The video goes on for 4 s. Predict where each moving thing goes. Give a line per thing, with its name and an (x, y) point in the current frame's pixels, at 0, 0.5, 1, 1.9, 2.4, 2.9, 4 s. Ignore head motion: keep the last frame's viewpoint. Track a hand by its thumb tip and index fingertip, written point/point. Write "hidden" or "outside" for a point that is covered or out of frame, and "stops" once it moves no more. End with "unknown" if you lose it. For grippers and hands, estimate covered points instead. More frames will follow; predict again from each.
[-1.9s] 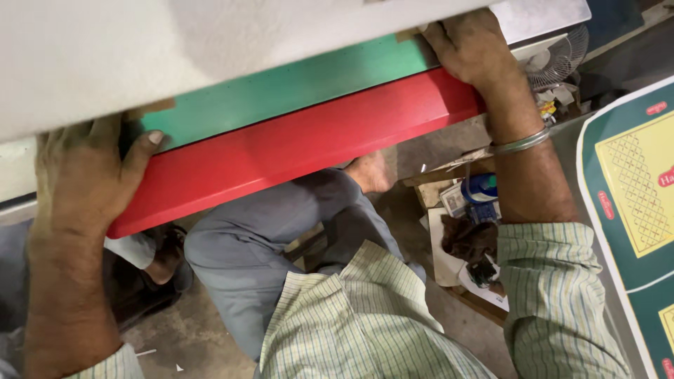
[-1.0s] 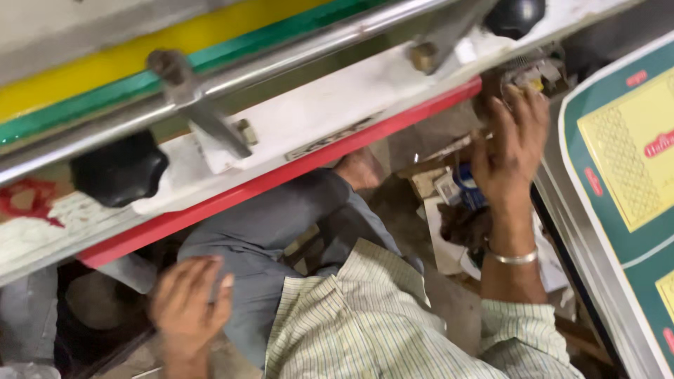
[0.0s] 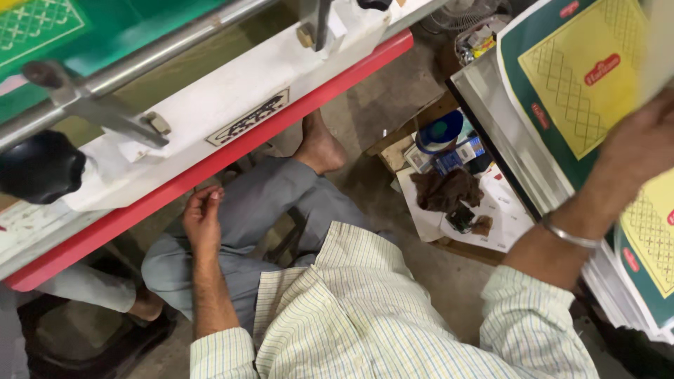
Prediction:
green and yellow printed sheet: (658, 68) (569, 45) (554, 44) (519, 67) (382, 14) hidden hidden
left hand: (215, 188)/(214, 183) (221, 186)/(219, 179) (222, 183)/(221, 177) (331, 176)/(333, 155) (253, 53)/(249, 29) outside (244, 254)/(235, 243)
right hand: (660, 94)/(649, 92) (542, 116)/(550, 107) (548, 125)/(549, 110) (437, 48)/(422, 29) (355, 62)/(347, 58) outside (434, 67)/(450, 35)

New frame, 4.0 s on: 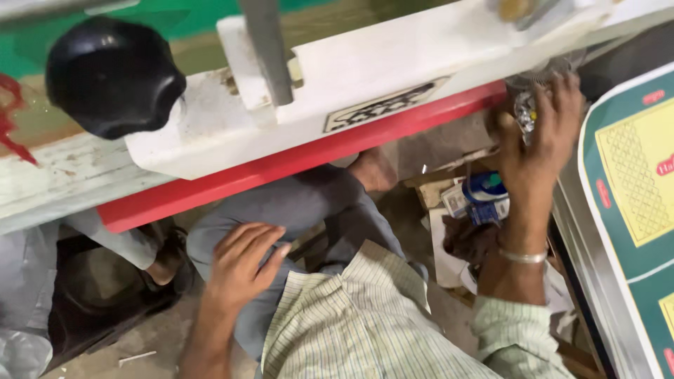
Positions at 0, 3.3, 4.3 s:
green and yellow printed sheet: (638, 226) (644, 151) hidden
left hand: (283, 246)/(277, 233) (357, 212)/(356, 196) (109, 35)/(97, 10)
right hand: (511, 118)/(535, 92) (619, 121)/(627, 119) outside

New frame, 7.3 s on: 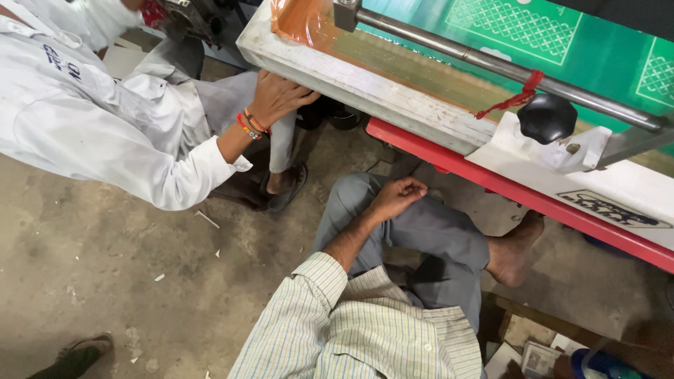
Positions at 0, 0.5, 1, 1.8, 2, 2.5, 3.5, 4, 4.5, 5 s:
left hand: (429, 190)/(430, 186) (430, 194)/(431, 190) (499, 284)/(506, 272) (466, 67)/(464, 52) (443, 33)/(447, 21) (438, 109)/(435, 74) (426, 232)/(425, 228) (440, 210)/(437, 205) stops

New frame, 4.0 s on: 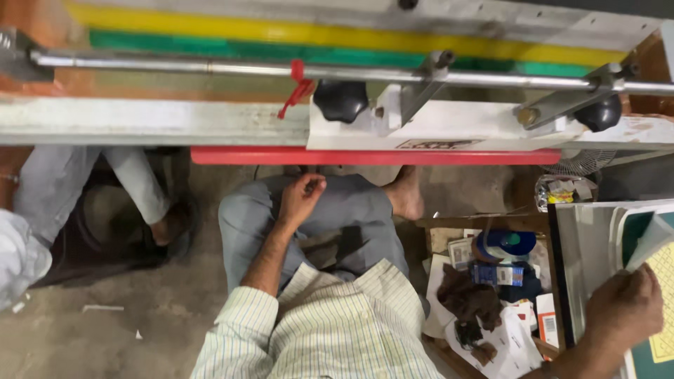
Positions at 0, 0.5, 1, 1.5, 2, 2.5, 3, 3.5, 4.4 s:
green and yellow printed sheet: (655, 253) (672, 262) (659, 250) (654, 249) (623, 259) (537, 272) (574, 309) (493, 143) hidden
left hand: (327, 180)/(323, 176) (326, 180)/(324, 174) (324, 180)/(321, 174) (323, 181)/(321, 174) (348, 204)/(351, 195) (410, 183)/(422, 148) (402, 192)/(419, 147) (408, 136)/(419, 123) (270, 111)/(262, 93)
right hand: (626, 282)/(628, 275) (651, 288)/(647, 284) (615, 280)/(621, 271) (616, 280)/(622, 271) (606, 243)/(602, 249) (486, 184)/(526, 179) (583, 259)/(579, 251) (436, 150)/(434, 134) (465, 117)/(467, 103)

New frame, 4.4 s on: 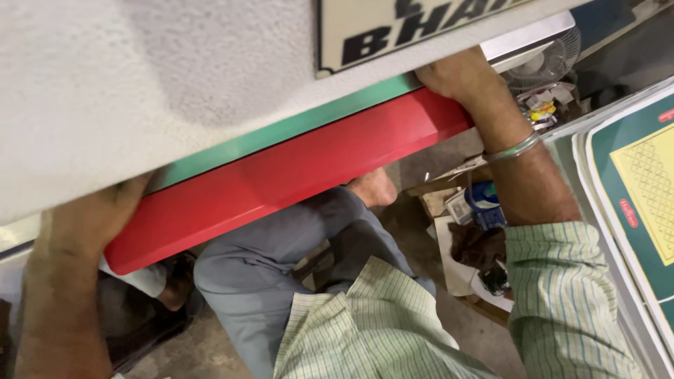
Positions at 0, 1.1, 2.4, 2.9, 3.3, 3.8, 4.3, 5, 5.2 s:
green and yellow printed sheet: (640, 211) (640, 211) (640, 211) (640, 211) (640, 211) outside outside (655, 150) (644, 170)
left hand: (150, 155)/(132, 136) (199, 328)/(193, 315) (250, 308)/(248, 299) (287, 313)/(285, 301) (298, 294)/(296, 283) (282, 281)/(281, 271) (289, 285)/(288, 271) (314, 266)/(311, 254) (318, 260)/(314, 248)
right hand: (409, 56)/(407, 38) (455, 215)/(462, 195) (422, 238)/(423, 224) (548, 227)/(563, 217) (589, 221)/(610, 205) (603, 218)/(616, 208) outside (630, 207)/(635, 197) (628, 215)/(631, 200)

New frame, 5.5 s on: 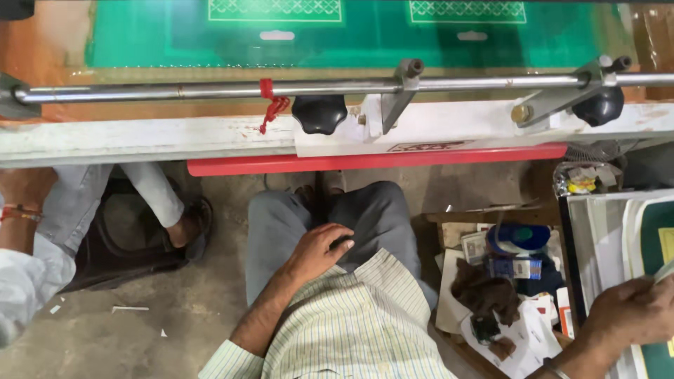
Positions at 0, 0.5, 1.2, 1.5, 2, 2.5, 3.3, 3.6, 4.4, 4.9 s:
green and yellow printed sheet: (664, 271) (660, 273) (651, 279) (604, 189) (485, 86) hidden hidden hidden hidden hidden
green and yellow printed sheet: (658, 237) (658, 237) (658, 237) (658, 237) (658, 237) (658, 237) (658, 237) (658, 237) outside hidden
left hand: (351, 243)/(350, 232) (349, 240)/(348, 230) (365, 239)/(367, 225) (471, 188)/(496, 177) (299, 42)/(305, 21) (248, 88)/(236, 63) (265, 159)/(258, 132) (316, 253)/(318, 230) (331, 253)/(334, 239) (337, 241)/(338, 226)
right hand: (643, 298)/(642, 294) (641, 296)/(634, 297) (617, 251)/(618, 242) (517, 156)/(525, 135) (532, 121)/(530, 111) (485, 81)/(489, 66) (517, 111)/(521, 98) (603, 214)/(646, 202) (623, 288)/(636, 285) (673, 317)/outside

